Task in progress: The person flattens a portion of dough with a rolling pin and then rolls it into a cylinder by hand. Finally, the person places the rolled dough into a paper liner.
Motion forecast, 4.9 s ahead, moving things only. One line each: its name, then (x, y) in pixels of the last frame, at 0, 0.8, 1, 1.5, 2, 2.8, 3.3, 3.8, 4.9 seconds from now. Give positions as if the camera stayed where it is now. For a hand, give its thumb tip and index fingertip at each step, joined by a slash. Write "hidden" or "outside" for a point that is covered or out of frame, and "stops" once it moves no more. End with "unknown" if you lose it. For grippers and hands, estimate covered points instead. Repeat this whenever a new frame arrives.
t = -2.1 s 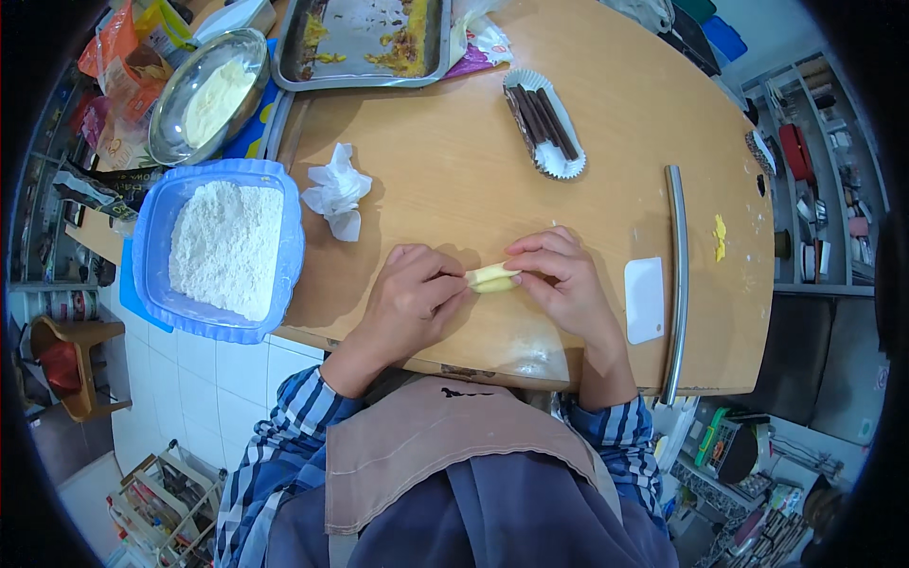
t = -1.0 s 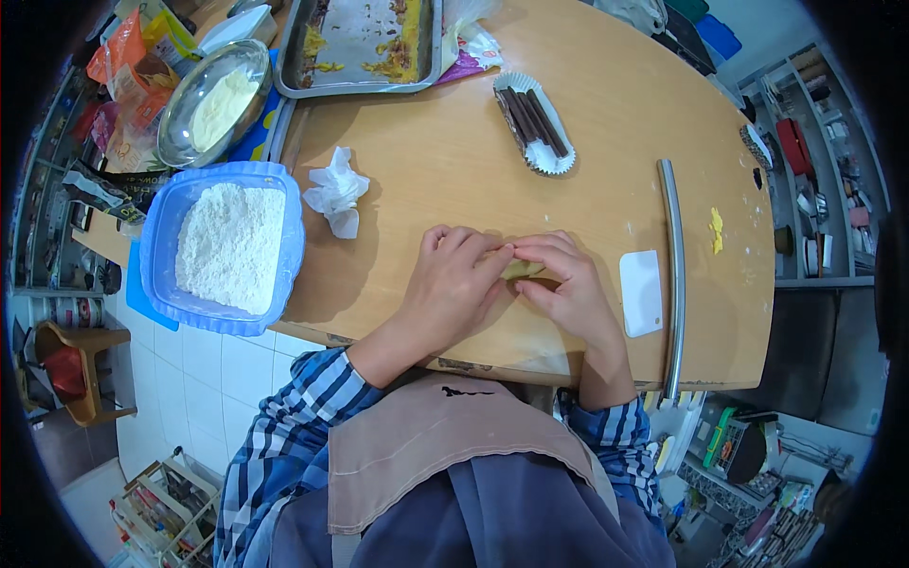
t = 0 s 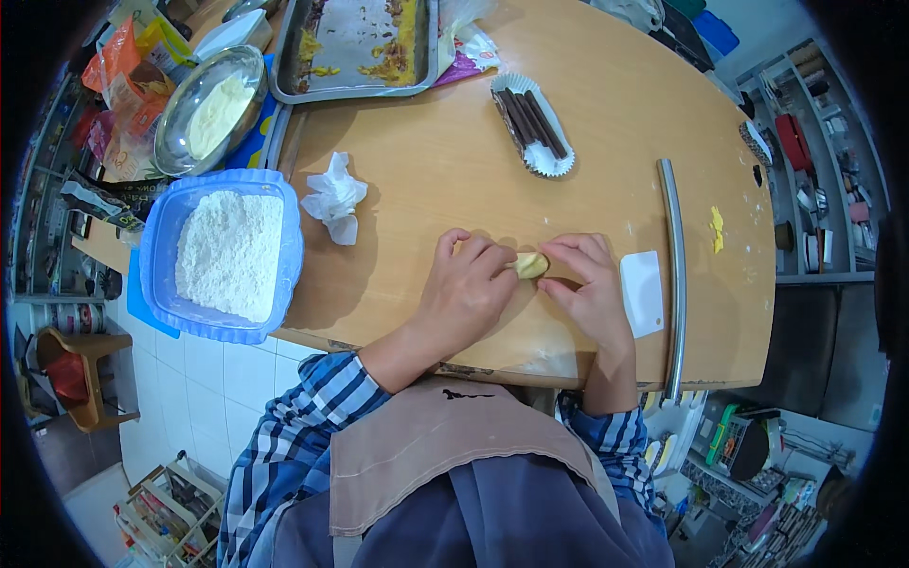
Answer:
pale yellow dough roll: (514, 266) (516, 266) (514, 267) (517, 267) (510, 268) (506, 268) (503, 268) (500, 271) (492, 269)
left hand: (507, 286)/(503, 282) (508, 287)/(508, 281) (508, 288)/(509, 281) (505, 291)/(511, 277) (502, 295)/(513, 273) (494, 293)/(500, 281) (472, 297)/(475, 272) (471, 294)/(464, 282) (457, 292)/(456, 273)
right hand: (545, 276)/(546, 259) (548, 278)/(550, 259) (548, 282)/(549, 260) (548, 277)/(551, 257) (534, 280)/(536, 265) (522, 284)/(525, 269) (514, 288)/(513, 270) (504, 289)/(507, 273) (476, 291)/(476, 279)

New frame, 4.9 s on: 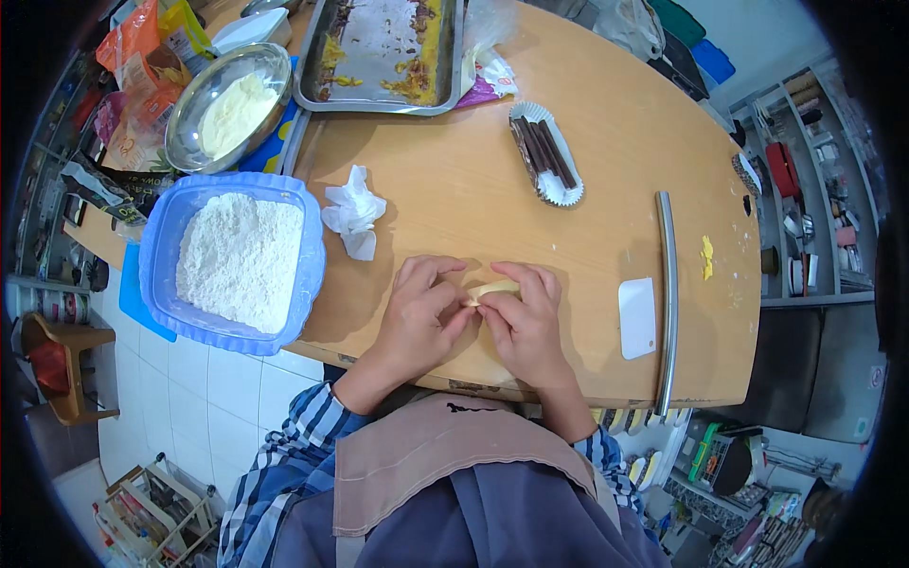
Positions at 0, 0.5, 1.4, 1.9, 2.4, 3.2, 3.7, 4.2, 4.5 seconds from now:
left hand: (465, 311)/(466, 294) (463, 311)/(462, 298) (461, 311)/(468, 284) (485, 325)/(502, 303) (482, 326)/(495, 305) (478, 321)/(488, 300) stops
right hand: (483, 312)/(484, 300) (480, 311)/(481, 301) (517, 309)/(521, 292) (525, 312)/(531, 299) (540, 309)/(545, 298) (557, 301)/(560, 288) (546, 309)/(549, 295) (541, 306)/(546, 297) (535, 307)/(536, 294)

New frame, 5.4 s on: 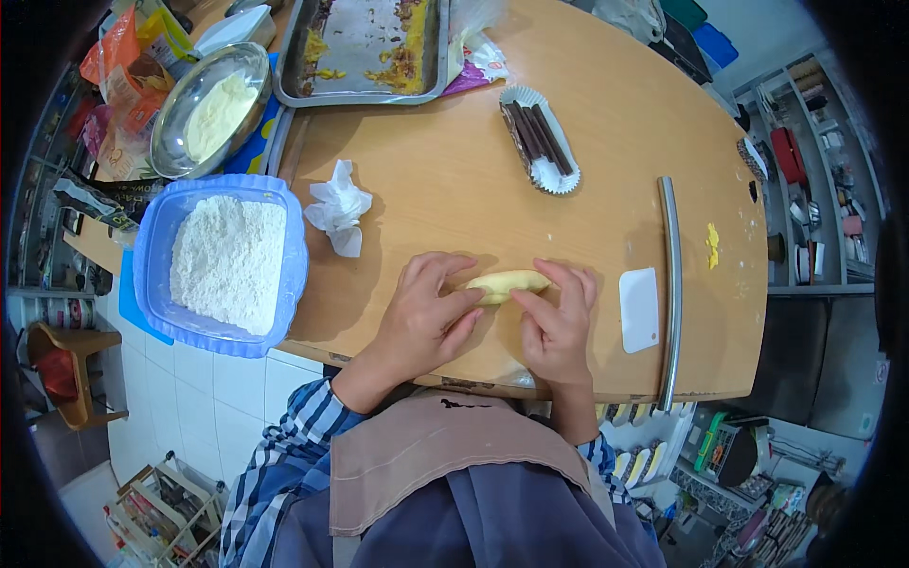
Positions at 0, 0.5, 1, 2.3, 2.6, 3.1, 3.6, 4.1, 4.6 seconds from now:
right hand: (529, 314)/(516, 295) (523, 315)/(506, 294) (532, 315)/(517, 297) (567, 309)/(557, 288) (568, 309)/(556, 289) (565, 305)/(554, 285) (562, 305)/(552, 284) (557, 307)/(546, 286) (537, 318)/(523, 297)

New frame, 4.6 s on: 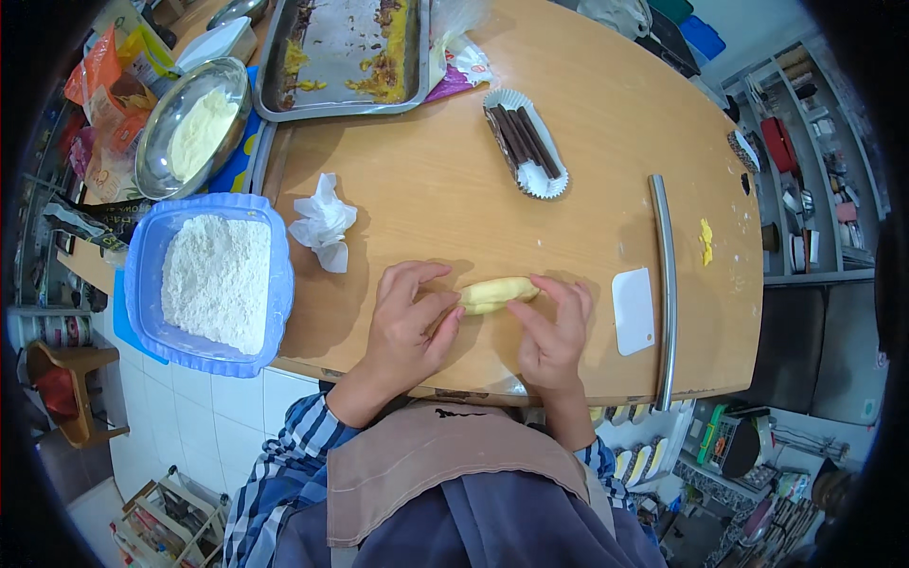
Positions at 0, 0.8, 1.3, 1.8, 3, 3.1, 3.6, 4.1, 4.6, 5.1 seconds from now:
left hand: (453, 313)/(454, 299) (451, 312)/(452, 298) (435, 312)/(447, 295) (441, 315)/(445, 300) (462, 319)/(452, 297) stops
right hand: (529, 325)/(513, 304) (533, 322)/(520, 302) (513, 329)/(502, 309) (484, 331)/(470, 309) (533, 326)/(519, 303) (538, 325)/(526, 302) (551, 318)/(541, 296) (548, 305)/(544, 288) (535, 304)/(538, 292) (532, 305)/(537, 294)

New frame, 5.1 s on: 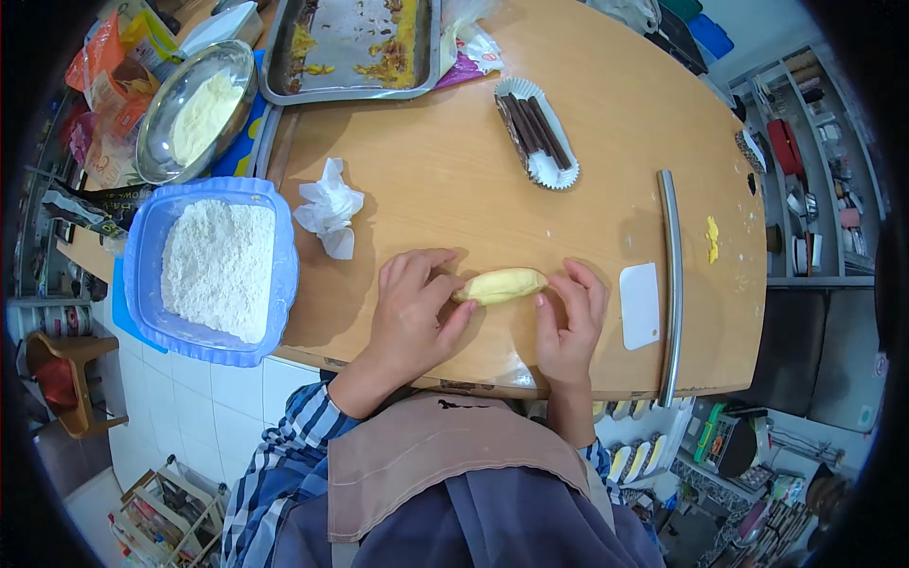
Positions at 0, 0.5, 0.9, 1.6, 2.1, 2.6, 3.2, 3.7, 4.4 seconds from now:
right hand: (539, 296)/(544, 285) (524, 302)/(526, 291) (517, 315)/(512, 299) (505, 325)/(490, 304) (533, 317)/(524, 297) (546, 312)/(537, 291) (556, 308)/(548, 286) (555, 304)/(549, 284) (542, 295)/(548, 281)

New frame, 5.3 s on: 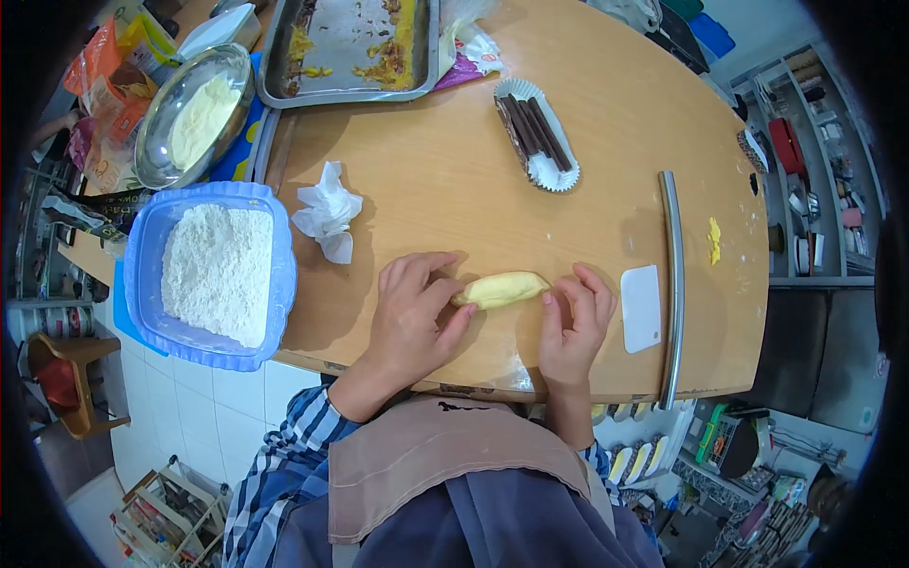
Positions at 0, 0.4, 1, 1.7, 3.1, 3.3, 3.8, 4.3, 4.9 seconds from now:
pale yellow dough roll: (503, 290) (501, 289) (502, 290) (499, 289) (496, 286) (500, 306) (493, 324) stops
left hand: (466, 309)/(459, 289) (464, 309)/(458, 287) (462, 310)/(458, 288) (466, 310)/(458, 290) (475, 312)/(475, 262) (467, 324)/(483, 286) (473, 344)/(487, 310) (478, 343)/(483, 310) (488, 347)/(493, 317)
right hand: (547, 296)/(551, 284) (535, 303)/(537, 290) (525, 307)/(528, 293) (506, 315)/(507, 302) (524, 295)/(541, 264) (516, 319)/(533, 301) (510, 348)/(509, 314) (551, 264)/(557, 233) (548, 247)/(556, 172)

